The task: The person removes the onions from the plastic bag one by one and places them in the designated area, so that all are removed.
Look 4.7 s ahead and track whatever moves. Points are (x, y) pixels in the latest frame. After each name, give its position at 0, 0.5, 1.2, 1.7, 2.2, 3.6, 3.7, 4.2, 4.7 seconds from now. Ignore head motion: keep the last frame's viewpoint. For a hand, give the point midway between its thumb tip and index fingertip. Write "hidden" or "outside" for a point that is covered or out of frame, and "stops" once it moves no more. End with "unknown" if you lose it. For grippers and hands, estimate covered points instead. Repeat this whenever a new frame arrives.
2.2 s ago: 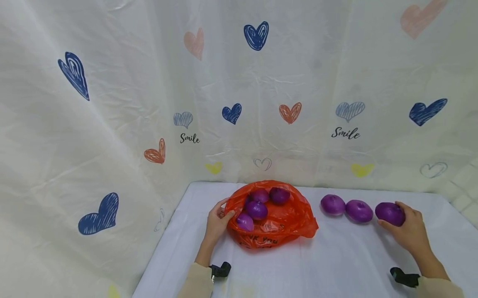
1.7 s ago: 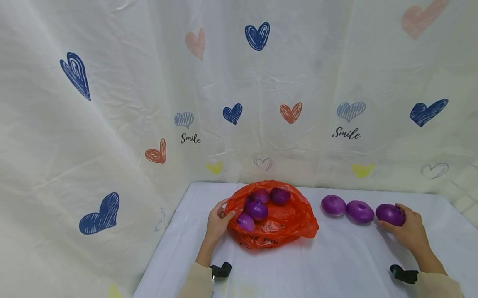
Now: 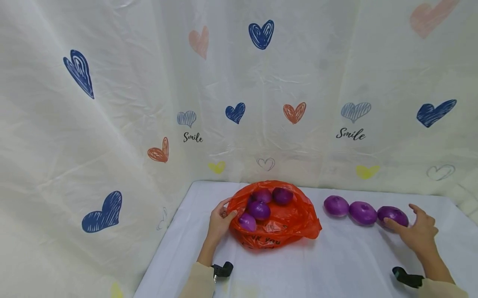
right hand: (408, 211) (382, 195) (298, 206) (265, 219) (258, 221) (251, 224) (251, 224) (250, 225) (255, 222)

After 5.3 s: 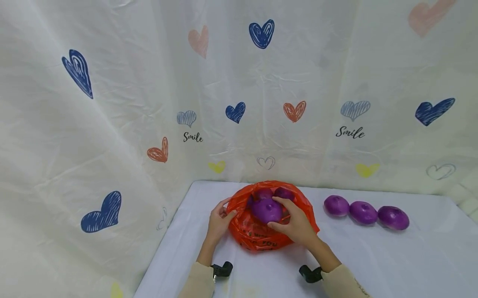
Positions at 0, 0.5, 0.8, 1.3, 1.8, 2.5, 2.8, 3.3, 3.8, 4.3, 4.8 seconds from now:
purple onion: (267, 211) (292, 204) (309, 203) (332, 207) (343, 215) (344, 222) stops
right hand: (276, 212) (301, 205) (319, 204) (343, 207) (353, 214) (354, 223) stops

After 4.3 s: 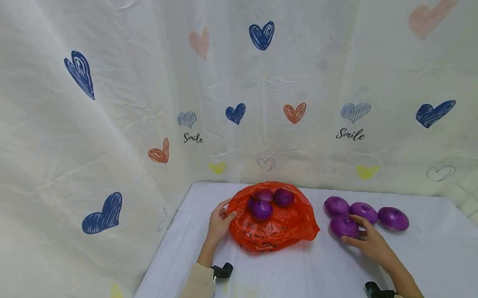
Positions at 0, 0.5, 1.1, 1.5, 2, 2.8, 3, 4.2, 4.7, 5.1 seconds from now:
purple onion: (261, 210) (261, 210) (261, 210) (261, 210) (262, 210) (262, 211) (265, 210) (343, 219) (369, 225) (375, 231)
right hand: (354, 227) (355, 226) (331, 207) (281, 208) (269, 208) (270, 210) (272, 209) (353, 221) (381, 228) (389, 231)

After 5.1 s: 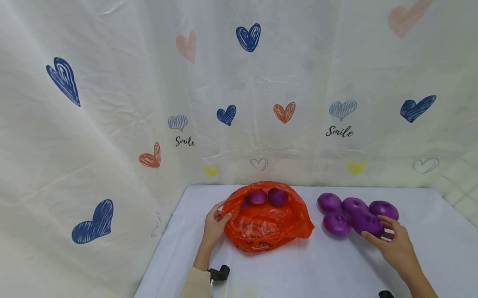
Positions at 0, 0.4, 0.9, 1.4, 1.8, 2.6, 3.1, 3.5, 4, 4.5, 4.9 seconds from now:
purple onion: (244, 202) (244, 202) (244, 202) (244, 202) (244, 202) (244, 202) (244, 202) (244, 202) (245, 202) (250, 208) (264, 205)
right hand: (380, 224) (381, 226) (380, 229) (384, 222) (356, 204) (265, 209) (250, 203) (247, 201) (247, 202) (253, 206) (269, 206)

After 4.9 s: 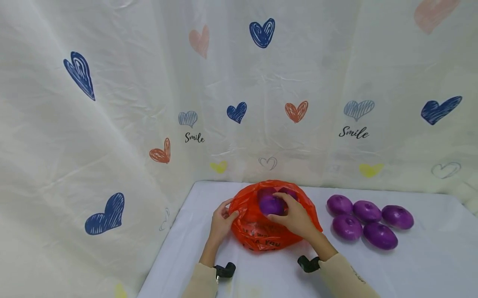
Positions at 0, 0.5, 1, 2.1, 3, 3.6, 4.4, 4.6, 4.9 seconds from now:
purple onion: (272, 205) (311, 204) (369, 210) (404, 225) (413, 235) (411, 239) stops
right hand: (277, 206) (318, 205) (378, 210) (420, 222) (427, 231) (424, 236) (424, 235) (423, 235) (428, 232)

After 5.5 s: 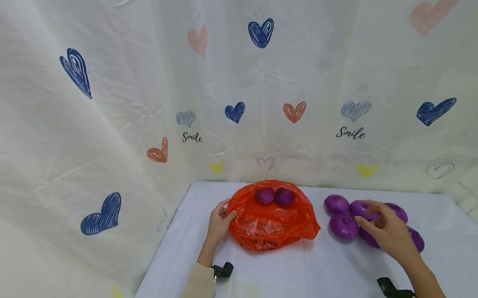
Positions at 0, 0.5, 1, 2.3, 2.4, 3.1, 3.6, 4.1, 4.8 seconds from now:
purple onion: (264, 195) (264, 195) (264, 195) (262, 199) (263, 200) (267, 207) (286, 205) (329, 212) (352, 239)
right hand: (367, 211) (300, 210) (278, 203) (271, 199) (270, 200) (272, 206) (293, 206) (338, 213) (360, 241)

